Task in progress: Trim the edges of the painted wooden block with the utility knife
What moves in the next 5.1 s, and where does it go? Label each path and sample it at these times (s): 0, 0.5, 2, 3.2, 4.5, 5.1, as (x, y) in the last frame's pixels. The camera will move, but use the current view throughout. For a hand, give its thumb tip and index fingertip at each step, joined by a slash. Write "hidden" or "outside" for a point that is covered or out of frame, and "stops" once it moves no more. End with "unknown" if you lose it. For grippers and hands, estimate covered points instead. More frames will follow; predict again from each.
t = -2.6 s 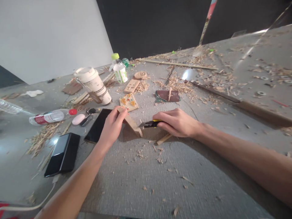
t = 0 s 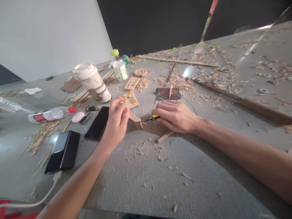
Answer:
painted wooden block: (134, 120) (134, 119) (134, 120) (130, 119) (127, 130) (128, 135)
yellow and black utility knife: (154, 117) (152, 121) (152, 121) (153, 122) (149, 128) (150, 124)
left hand: (127, 109)/(130, 115) (127, 108)/(129, 114) (128, 108)/(129, 116) (118, 103)/(122, 111) (117, 104)/(126, 118) (126, 110)/(126, 124)
right hand: (157, 120)/(154, 118) (154, 123)/(152, 120) (154, 122)/(154, 121) (155, 124)/(156, 122) (152, 128)/(147, 122) (156, 120)/(152, 116)

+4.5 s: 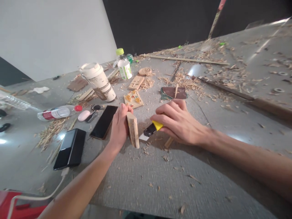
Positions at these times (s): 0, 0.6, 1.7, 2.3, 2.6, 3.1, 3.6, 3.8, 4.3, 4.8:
painted wooden block: (133, 130) (134, 134) (135, 135) (141, 142) (135, 133) (144, 145) (139, 139) (137, 136) (134, 134) (132, 132)
yellow and black utility knife: (155, 127) (157, 123) (169, 105) (161, 110) (164, 116) (176, 90) (154, 132) (157, 137) (166, 113) (153, 140)
left hand: (123, 103)/(131, 117) (132, 109)/(132, 124) (131, 112)/(131, 125) (134, 114)/(134, 128) (128, 111)/(129, 122) (136, 116)/(136, 130) unknown
right hand: (159, 128)/(152, 121) (162, 119)/(158, 116) (168, 109)/(164, 100) (164, 117)/(158, 105) (165, 120)/(159, 110) (175, 99)/(171, 95) (158, 137)/(150, 126) (161, 142)/(151, 128) (167, 118)/(161, 110) (157, 144)/(149, 133)

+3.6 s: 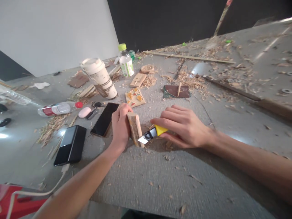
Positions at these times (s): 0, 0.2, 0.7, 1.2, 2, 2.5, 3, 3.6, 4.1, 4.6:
painted wooden block: (141, 137) (139, 135) (135, 132) (134, 130) (136, 131) (137, 132) (135, 130) (133, 127) (146, 145) (138, 134)
yellow and black utility knife: (156, 131) (160, 136) (170, 112) (155, 139) (154, 137) (175, 102) (158, 139) (158, 130) (171, 95) (158, 125)
right hand: (160, 137)/(152, 125) (163, 141)/(153, 126) (171, 117)/(165, 109) (159, 144)/(151, 131) (160, 143)/(151, 131) (176, 104)/(172, 99) (162, 140)/(156, 128) (161, 137)/(155, 126) (169, 108)/(167, 103) (162, 133)/(158, 122)

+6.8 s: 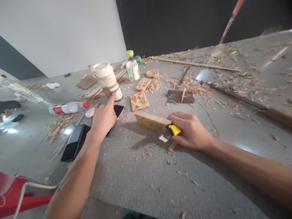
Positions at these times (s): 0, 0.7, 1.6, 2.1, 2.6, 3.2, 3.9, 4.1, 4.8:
painted wooden block: (151, 122) (157, 132) (155, 132) (134, 132) (131, 130) (136, 130) (142, 139) (142, 139) (142, 142)
yellow and black utility knife: (172, 131) (171, 143) (172, 146) (160, 140) (156, 141) (151, 144) (161, 126) (161, 123) (163, 145)
left hand: (112, 109)/(117, 94) (158, 125)/(156, 128) (155, 123)/(152, 128) (130, 104)/(133, 124) (131, 101)/(132, 124) (140, 105)/(139, 127) (149, 112)/(146, 129) unknown
right hand: (169, 131)/(172, 131) (162, 139)/(171, 140) (163, 141)/(167, 142) (163, 150)/(159, 138) (161, 145)/(153, 137) (156, 155)/(146, 135) (168, 138)/(164, 128) (172, 129)/(168, 125) (176, 139)/(175, 138)

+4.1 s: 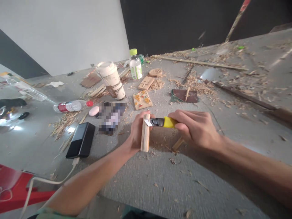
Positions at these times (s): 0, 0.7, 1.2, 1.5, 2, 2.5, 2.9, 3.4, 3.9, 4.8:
painted wooden block: (146, 138) (147, 141) (144, 138) (141, 135) (154, 123) (159, 122) (159, 123) (159, 123) (159, 123) (158, 125)
yellow and black utility knife: (165, 122) (168, 144) (167, 132) (162, 143) (173, 118) (177, 105) (177, 107) (177, 107) (178, 108) (176, 110)
right hand: (177, 128)/(172, 124) (182, 138)/(180, 137) (174, 127)/(177, 133) (169, 142)/(173, 144) (159, 130)/(168, 123) (167, 116)/(175, 118) (168, 118)/(173, 119) (168, 118)/(173, 118) (167, 118)/(173, 119) (167, 120)/(172, 120)

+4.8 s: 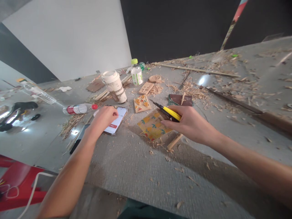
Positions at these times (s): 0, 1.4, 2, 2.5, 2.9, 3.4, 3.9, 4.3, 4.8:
painted wooden block: (154, 126) (167, 112) stops
yellow and black utility knife: (170, 113) (182, 101) stops
left hand: (117, 117)/(118, 118) (148, 119)/(150, 118) (148, 119)/(151, 120) (150, 118)/(151, 120) (150, 117)/(151, 118) (148, 118)/(151, 120) stops
right hand: (162, 121)/(166, 122) (175, 107)/(178, 107) (174, 107)/(175, 104) (175, 107)/(176, 104) (174, 107)/(177, 107) (175, 108)/(177, 105) (175, 108)/(178, 107) (174, 108)/(179, 109) (175, 107)/(177, 106)

